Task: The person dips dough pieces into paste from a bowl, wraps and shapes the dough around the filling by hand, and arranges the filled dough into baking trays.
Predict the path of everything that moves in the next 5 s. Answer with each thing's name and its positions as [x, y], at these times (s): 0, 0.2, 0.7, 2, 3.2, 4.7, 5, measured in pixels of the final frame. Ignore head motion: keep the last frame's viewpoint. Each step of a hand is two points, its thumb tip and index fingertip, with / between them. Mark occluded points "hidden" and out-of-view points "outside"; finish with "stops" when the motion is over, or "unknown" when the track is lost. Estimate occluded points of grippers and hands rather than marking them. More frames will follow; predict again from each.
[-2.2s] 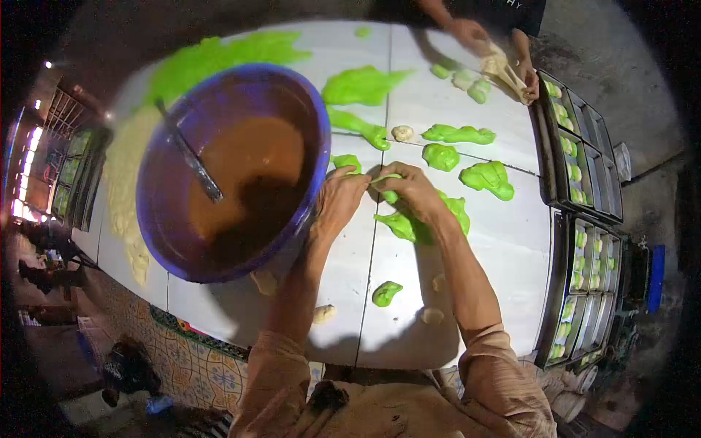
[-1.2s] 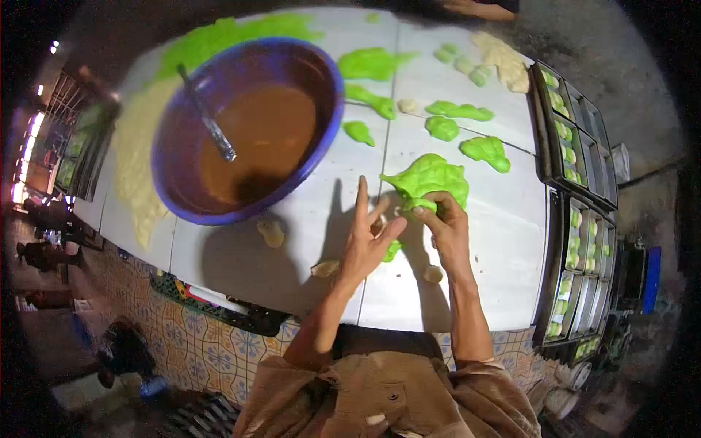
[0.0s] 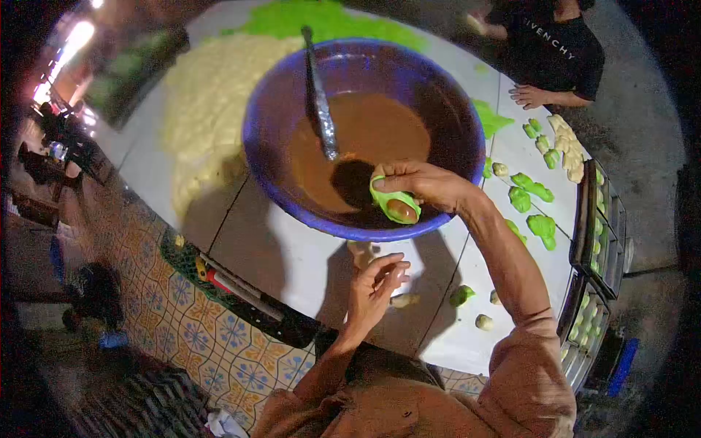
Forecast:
green dough piece: [394, 201] [451, 229] [501, 279] [509, 306] [504, 304] [588, 328] [598, 319]
white dough ball: [495, 297] [495, 297] [495, 297] [495, 297] [495, 294] [589, 326] hidden
left hand: [400, 271]/[401, 256] [426, 256]/[442, 239] [487, 275]/[486, 272] [512, 305]/[514, 291] [499, 316]/[500, 283] [529, 332]/[530, 328] [529, 330]/[528, 325]
right hand: [380, 188]/[379, 192] [455, 196]/[444, 193] [511, 293]/[508, 267] [512, 301]/[521, 292] [513, 302]/[511, 291] [592, 324]/[593, 330] [601, 317]/[603, 319]

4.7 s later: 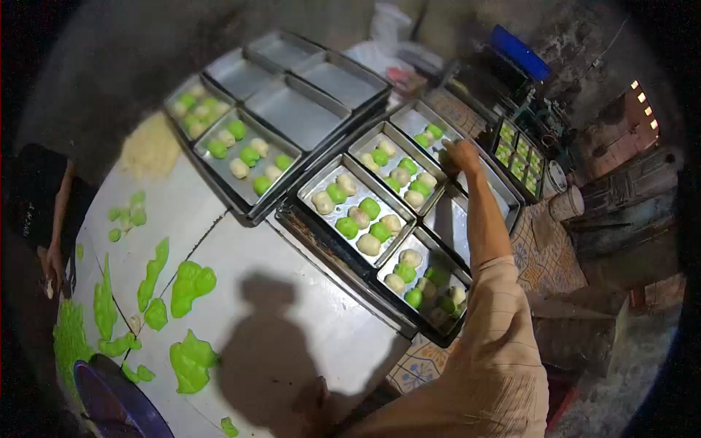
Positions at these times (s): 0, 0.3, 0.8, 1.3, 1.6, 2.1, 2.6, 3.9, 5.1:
green dough piece: [448, 153] [440, 140] hidden hidden hidden hidden hidden hidden hidden
green dough strip: [153, 274] [153, 274] [153, 274] [153, 274] [153, 274] [161, 293] [182, 366] [262, 427] hidden
green dough piece: hidden hidden hidden hidden hidden hidden hidden [275, 418] outside
left hand: [328, 390]/[324, 385] [326, 389]/[321, 383] [337, 404]/[330, 393] [349, 406]/[346, 401] [323, 402]/[320, 395] [155, 316]/[143, 308] [176, 408]/[164, 398] [266, 416]/[262, 412] outside
right hand: [444, 147]/[457, 142] [439, 135]/[445, 127] [446, 136]/[443, 121] [214, 313]/[211, 297] [175, 287]/[161, 263] [157, 294]/[155, 282] [169, 360]/[166, 355] [267, 423]/[262, 420] outside

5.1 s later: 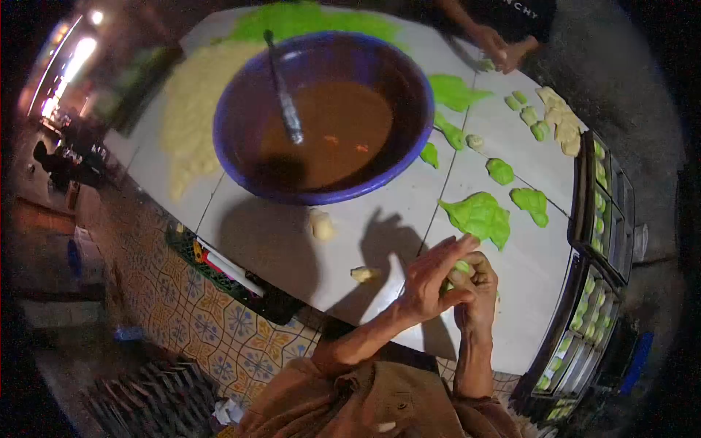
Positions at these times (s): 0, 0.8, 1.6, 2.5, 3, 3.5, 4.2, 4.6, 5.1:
green dough strip: hidden [450, 285] [450, 285] [450, 285] [450, 285] [479, 275] [468, 278] [461, 285] [450, 284]
green dough piece: [459, 274] [337, 178] [458, 248] [480, 275] [474, 294] [481, 313] stops
left hand: [474, 290]/[466, 239] [336, 251]/[337, 236] [445, 238]/[448, 239] [489, 270]/[493, 266] [489, 290]/[488, 284] [468, 286]/[475, 258] [470, 286]/[475, 264] [464, 294]/[473, 263] [456, 292]/[458, 283]
right hand: [451, 272]/[456, 263] [335, 184]/[335, 177] [459, 266]/[473, 234] [491, 282]/[498, 274] [490, 294]/[504, 277] [496, 290]/[507, 271] [479, 281]/[484, 276] [474, 286]/[476, 282] [472, 290]/[471, 284]

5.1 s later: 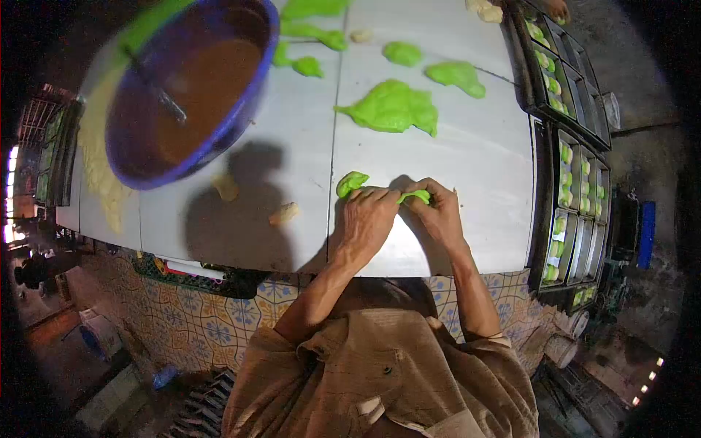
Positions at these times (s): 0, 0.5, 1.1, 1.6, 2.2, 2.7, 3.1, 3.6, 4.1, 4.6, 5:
green dough piece: [416, 197] [463, 165] [398, 172] [330, 176] [187, 141] [179, 153] [302, 165] [351, 178] [378, 183] [399, 194] [450, 186]
left hand: [393, 209]/[393, 198] [411, 215]/[395, 155] [380, 172]/[369, 135] [356, 182]/[320, 130] [236, 226]/[232, 208] [207, 217]/[210, 197] [269, 180]/[284, 171] [338, 163]/[344, 153] [364, 177]/[378, 165] [396, 178]/[401, 170] [292, 195]/[266, 177]
right hand: [410, 201]/[407, 194] [468, 173]/[465, 148] [401, 176]/[404, 160] [336, 158]/[334, 149] [187, 151]/[189, 142] [148, 147]/[156, 148] [299, 189]/[298, 148] [350, 171]/[346, 166] [376, 186]/[386, 165] [404, 210]/[407, 180] [462, 187]/[466, 177]

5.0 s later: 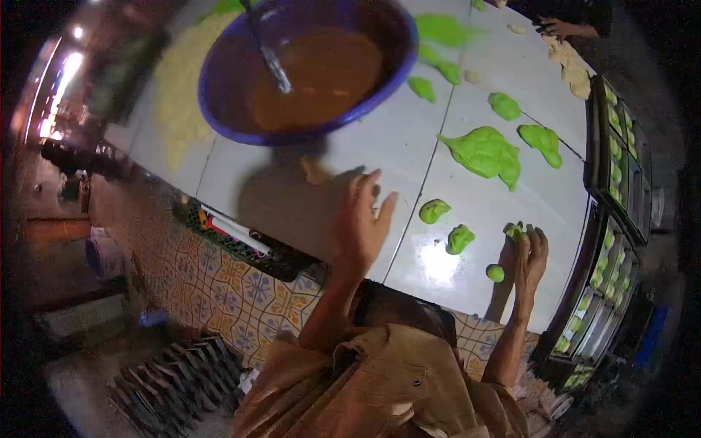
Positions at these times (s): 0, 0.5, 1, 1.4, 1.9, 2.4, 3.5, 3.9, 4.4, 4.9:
white dough piece: [314, 170] [355, 201] [364, 200] [332, 158] [310, 125] [370, 133] [506, 199] [509, 215] [524, 221] [523, 224]
left hand: [395, 193]/[375, 169] [340, 203]/[344, 190] [329, 187]/[344, 162] [338, 223]/[336, 171] [295, 198]/[293, 184] [345, 150]/[367, 146] [503, 196]/[506, 186] [519, 207]/[523, 202] [525, 197]/[521, 197] [469, 245]/[467, 232]
right hand: [523, 235]/[527, 227] [362, 209]/[369, 181] [363, 202]/[371, 188] [301, 135]/[307, 123] [297, 131]/[302, 127] [359, 109]/[361, 99] [505, 209]/[515, 196] [519, 205]/[526, 200] [535, 230]/[539, 220] [530, 220]/[529, 208]

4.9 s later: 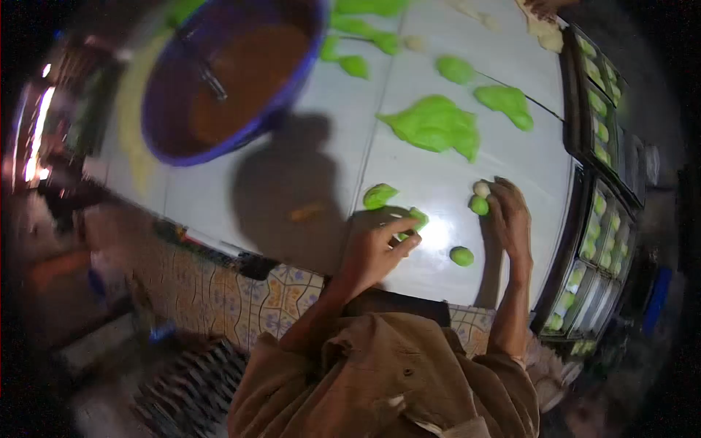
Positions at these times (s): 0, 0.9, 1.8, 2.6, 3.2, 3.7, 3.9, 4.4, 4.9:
small white dough scrap: [306, 211] [218, 203] hidden hidden hidden hidden hidden hidden hidden
white dough strip: hidden [131, 189] [124, 218] [199, 207] [190, 209] [194, 228] [195, 231] [194, 232] [204, 237]
white dough piece: hidden hidden hidden hidden [242, 199] [240, 223] [241, 244] [265, 223] [269, 243]
left hand: [415, 240]/[414, 223] [177, 223]/[168, 217] [122, 215]/[124, 214] [190, 207]/[181, 195] [230, 200]/[227, 190] [239, 224]/[241, 222] [236, 225]/[238, 216] [245, 226]/[236, 207] [263, 262]/[279, 247]
right hand: [494, 200]/[493, 186] [182, 220]/[188, 212] [131, 213]/[123, 203] [247, 198]/[262, 175] [239, 183]/[243, 187] [240, 226]/[237, 223] [236, 233]/[235, 225] [258, 223]/[268, 195] [266, 248]/[269, 228]

